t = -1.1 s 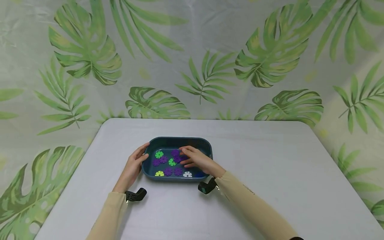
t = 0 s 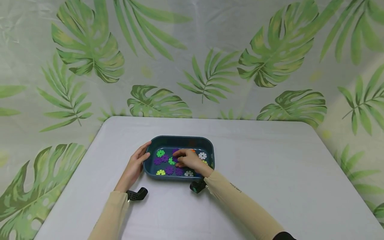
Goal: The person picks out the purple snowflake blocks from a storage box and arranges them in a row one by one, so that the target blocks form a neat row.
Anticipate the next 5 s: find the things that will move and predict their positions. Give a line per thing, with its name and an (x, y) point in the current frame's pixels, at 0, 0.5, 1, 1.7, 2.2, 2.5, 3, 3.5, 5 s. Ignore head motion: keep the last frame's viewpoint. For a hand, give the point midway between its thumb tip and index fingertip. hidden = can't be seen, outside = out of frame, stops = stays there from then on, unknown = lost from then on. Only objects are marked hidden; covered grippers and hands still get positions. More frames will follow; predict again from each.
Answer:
purple snowflake block: (176, 159) (176, 160) (175, 161) (191, 153) (226, 151) (226, 155) stops
purple snowflake block: (179, 171) (179, 171) (179, 171) (179, 171) (179, 171) (179, 171) (179, 171) (179, 171) (204, 152)
right hand: (178, 157) (177, 159) (177, 161) (194, 149) (229, 148) (231, 152) (225, 146) (184, 161) (206, 148)

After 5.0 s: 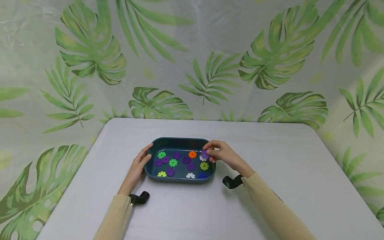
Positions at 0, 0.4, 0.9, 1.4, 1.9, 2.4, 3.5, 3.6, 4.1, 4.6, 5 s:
purple snowflake block: (205, 153) (237, 156) (237, 159) stops
purple snowflake block: (171, 172) (171, 172) (171, 172) (171, 172) (171, 172) (170, 173) (219, 153) (230, 153) (249, 160) stops
right hand: (208, 150) (240, 152) (239, 151) (192, 155) (172, 169) (172, 173) (222, 150) (233, 150) (252, 156) (219, 149) (191, 158)

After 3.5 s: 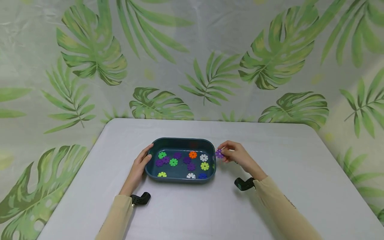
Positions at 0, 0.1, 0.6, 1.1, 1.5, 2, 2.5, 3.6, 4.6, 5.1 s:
purple snowflake block: (220, 153) (231, 154) (250, 161) stops
purple snowflake block: (191, 167) (191, 167) (191, 167) (191, 167) (191, 167) (190, 167) (189, 167) (261, 162) stops
right hand: (222, 150) (234, 151) (253, 156) (219, 149) (191, 158) (191, 165) (190, 162) (264, 157) (199, 152) (185, 156)

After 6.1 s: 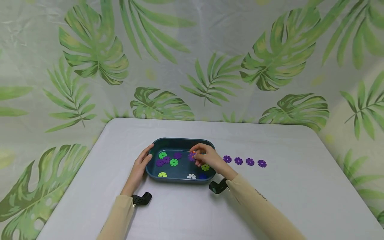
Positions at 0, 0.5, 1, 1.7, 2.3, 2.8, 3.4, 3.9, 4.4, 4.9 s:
purple snowflake block: (193, 157) (242, 152) (273, 164) stops
purple snowflake block: (178, 156) (178, 156) (178, 156) (178, 156) (178, 156) (178, 156) (180, 159) (193, 153) (247, 151) (284, 165)
right hand: (195, 153) (245, 149) (276, 160) (236, 145) (183, 148) (179, 152) (182, 157) (197, 149) (250, 147) (287, 162)

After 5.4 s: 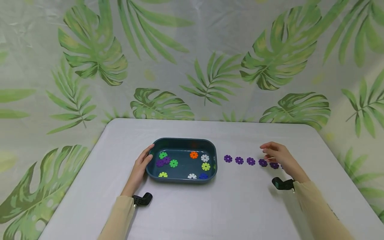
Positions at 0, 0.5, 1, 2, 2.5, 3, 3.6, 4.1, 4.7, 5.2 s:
purple snowflake block: (166, 161) (166, 161) (166, 161) (164, 165) (166, 163) (177, 156) (240, 148) (293, 166) (297, 169) (297, 169)
right hand: (263, 148) (200, 145) (170, 152) (165, 161) (169, 165) (178, 153) (240, 144) (293, 162) (279, 152) (205, 146)

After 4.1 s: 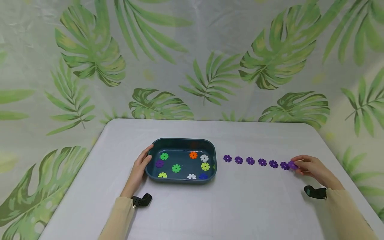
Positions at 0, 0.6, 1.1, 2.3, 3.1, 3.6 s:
purple snowflake block: (160, 163) (160, 163) (160, 163) (159, 165) (186, 152) hidden
right hand: (292, 161) (279, 152) (204, 147) (162, 162) (187, 147) unknown

